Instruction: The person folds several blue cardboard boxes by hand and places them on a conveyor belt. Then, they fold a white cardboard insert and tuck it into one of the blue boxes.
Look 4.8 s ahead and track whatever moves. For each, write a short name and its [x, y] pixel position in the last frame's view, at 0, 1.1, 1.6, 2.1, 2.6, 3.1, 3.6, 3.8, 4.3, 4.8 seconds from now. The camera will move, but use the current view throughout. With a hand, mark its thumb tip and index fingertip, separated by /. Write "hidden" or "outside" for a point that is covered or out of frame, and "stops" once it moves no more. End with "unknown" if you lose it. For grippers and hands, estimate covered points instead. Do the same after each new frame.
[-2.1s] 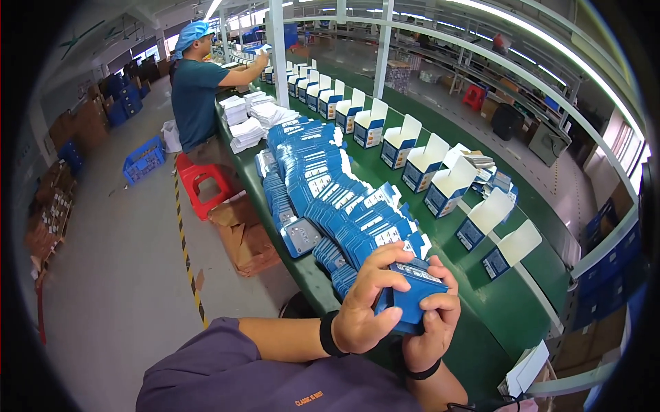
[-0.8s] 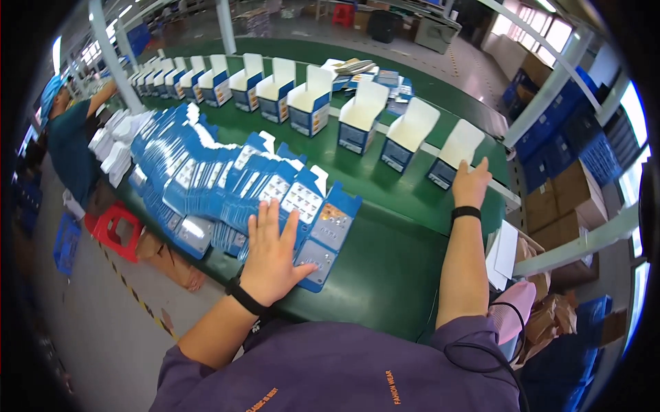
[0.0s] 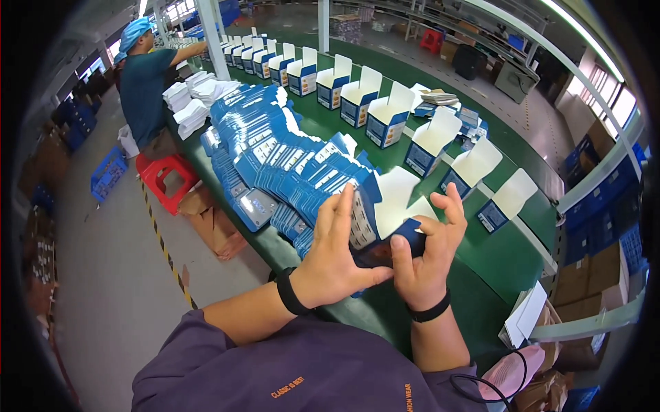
blue cardboard box: [390, 218] [399, 290] [426, 289] [479, 253] [520, 220] [527, 230] stops
blue cardboard box: hidden hidden hidden [433, 271] [433, 271] [419, 263] [466, 275] [437, 262] [448, 276] [447, 291]
left hand: [384, 269]/[348, 187] [378, 265]/[382, 229] [403, 293]/[410, 257] [378, 246]/[382, 220] [368, 277]/[377, 231] [379, 275]/[374, 220] [402, 282]/[370, 207] [401, 276]/[374, 211] [413, 283]/[387, 228] [397, 278]/[382, 220]
right hand: [393, 236]/[413, 216] [433, 271]/[432, 234] [420, 267]/[428, 245] [471, 251]/[478, 232] [519, 224]/[529, 222] [415, 231]/[432, 220] [425, 256]/[447, 237] [427, 238]/[446, 220] [407, 277]/[431, 238] [419, 285]/[439, 229]

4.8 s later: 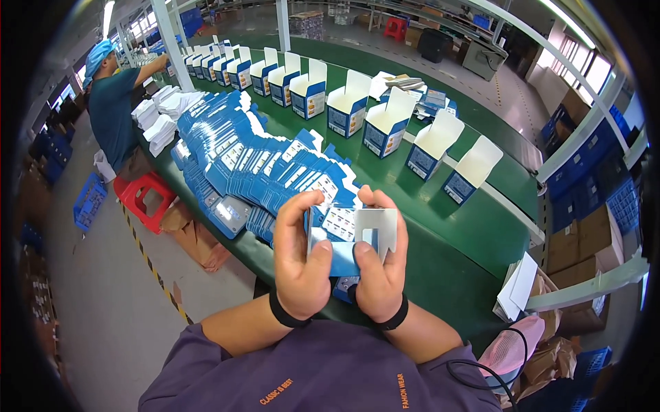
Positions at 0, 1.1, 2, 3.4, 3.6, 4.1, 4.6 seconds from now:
blue cardboard box: [349, 239] [367, 261] [501, 186] stops
blue cardboard box: hidden [391, 257] [391, 257] [411, 310] [385, 316] [378, 321] [495, 311]
left hand: [327, 246]/[306, 189] [327, 243]/[336, 206] [357, 288]/[363, 252] [384, 290]/[368, 222] [371, 278]/[360, 219] [378, 279]/[378, 261] [381, 283]/[377, 224]
right hand: [355, 251]/[375, 192] [408, 248]/[408, 193] [475, 196]/[483, 192] [423, 288]/[438, 212] [424, 277]/[429, 210] [394, 269]/[399, 266] [394, 262]/[402, 210]

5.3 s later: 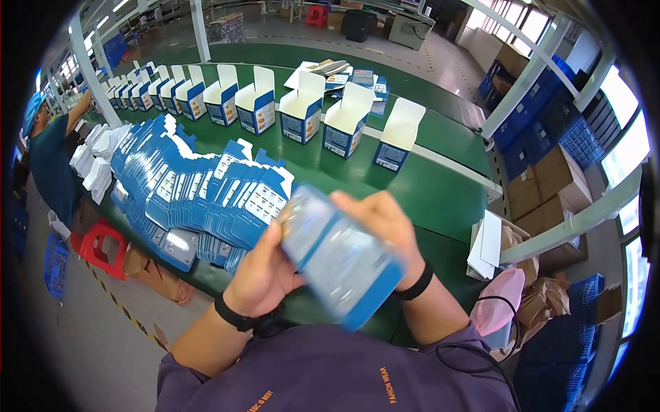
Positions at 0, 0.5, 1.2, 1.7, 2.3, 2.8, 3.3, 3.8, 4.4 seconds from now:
blue cardboard box: [338, 252] [440, 157] [402, 131] stops
blue cardboard box: hidden [265, 245] [265, 245] [289, 235] [185, 282] [191, 312] [213, 290] [248, 266] [425, 186]
left hand: [269, 225]/[300, 218] [249, 249]/[232, 200] [295, 270]/[279, 228] [294, 264]/[274, 217] [302, 279]/[266, 201] [276, 281]/[248, 219] [282, 267]/[272, 262] [289, 288]/[260, 220] [266, 255]/[264, 218]
right hand: [358, 229]/[347, 197] [452, 159]/[461, 157] [322, 211]/[336, 184] [321, 193]/[340, 178] [318, 288]/[367, 165] [325, 266]/[327, 186] [308, 264]/[310, 264] [301, 256]/[292, 200] [437, 186]/[441, 166]

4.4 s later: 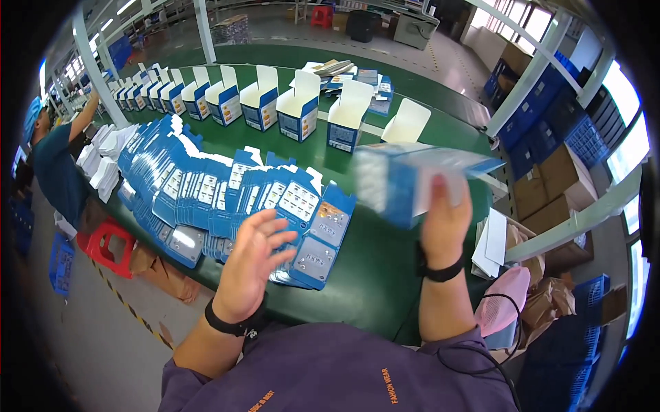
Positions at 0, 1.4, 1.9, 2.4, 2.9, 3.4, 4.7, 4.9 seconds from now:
blue cardboard box: [412, 183] [421, 147] stops
blue cardboard box: [311, 229] [319, 227] [319, 223] [344, 247] [284, 271] [237, 292] [458, 159] [452, 159]
left hand: [272, 244]/[270, 211] [322, 261]/[298, 210] unknown
right hand: [428, 183]/[433, 164] [340, 203]/[352, 189] [340, 205]/[352, 181] [398, 258]/[398, 209] [333, 255]/[336, 187] [329, 262]/[319, 245] [460, 163]/[470, 160] [398, 176]/[411, 166]

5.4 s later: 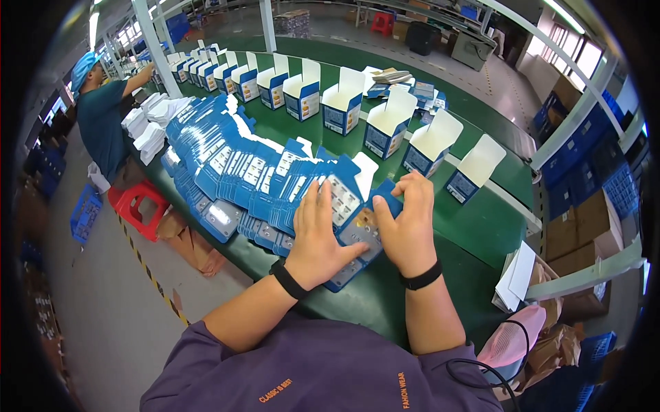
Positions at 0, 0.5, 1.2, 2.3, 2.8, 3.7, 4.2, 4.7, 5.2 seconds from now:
blue cardboard box: [353, 221] [363, 237] [376, 263] [521, 189] [496, 184] stops
blue cardboard box: hidden hidden hidden [365, 232] [365, 232] [404, 268] [383, 285] [400, 287] [419, 291]
left hand: [357, 249]/[332, 187] [350, 255]/[331, 190] [350, 257]/[358, 234] [353, 268]/[348, 230] [352, 271]/[354, 227] [370, 299]/[372, 241] [352, 304]/[311, 231] [344, 295]/[327, 244] [384, 290]/[383, 294]
right hand: [377, 205]/[396, 190] [367, 269]/[399, 190] [384, 257]/[382, 241] [523, 200]/[525, 192] [461, 186]/[470, 180] [380, 286]/[427, 251] [374, 305]/[417, 225] [407, 298]/[406, 260] [403, 281]/[409, 284]

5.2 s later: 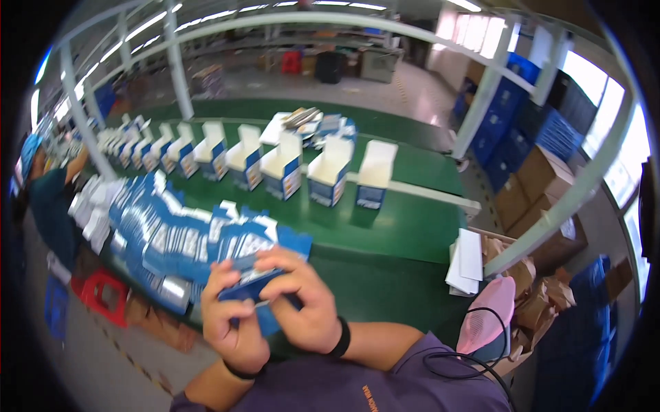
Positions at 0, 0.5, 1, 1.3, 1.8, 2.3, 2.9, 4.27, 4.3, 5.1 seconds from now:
blue cardboard box: [258, 291] [259, 286] [415, 182] [391, 178] stops
blue cardboard box: hidden hidden [281, 268] [281, 268] [282, 267] [268, 304] [242, 279] [231, 298] [232, 299] [342, 216]
left hand: [255, 303]/[248, 305] [213, 261]/[235, 240] [274, 300]/[258, 266] [285, 303]/[271, 265] [292, 301]/[261, 256] [287, 299]/[264, 250] [250, 286]/[224, 244] [251, 307]/[246, 293] [254, 307]/[246, 291] [236, 281]/[252, 265]
right hand: [273, 292]/[267, 291] [301, 282]/[285, 234] [431, 185]/[437, 177] [397, 189]/[407, 180] [301, 248]/[312, 227] [295, 319]/[314, 310] [294, 295]/[305, 272] [278, 300]/[277, 294] [279, 300]/[277, 294] [371, 216]/[372, 197]

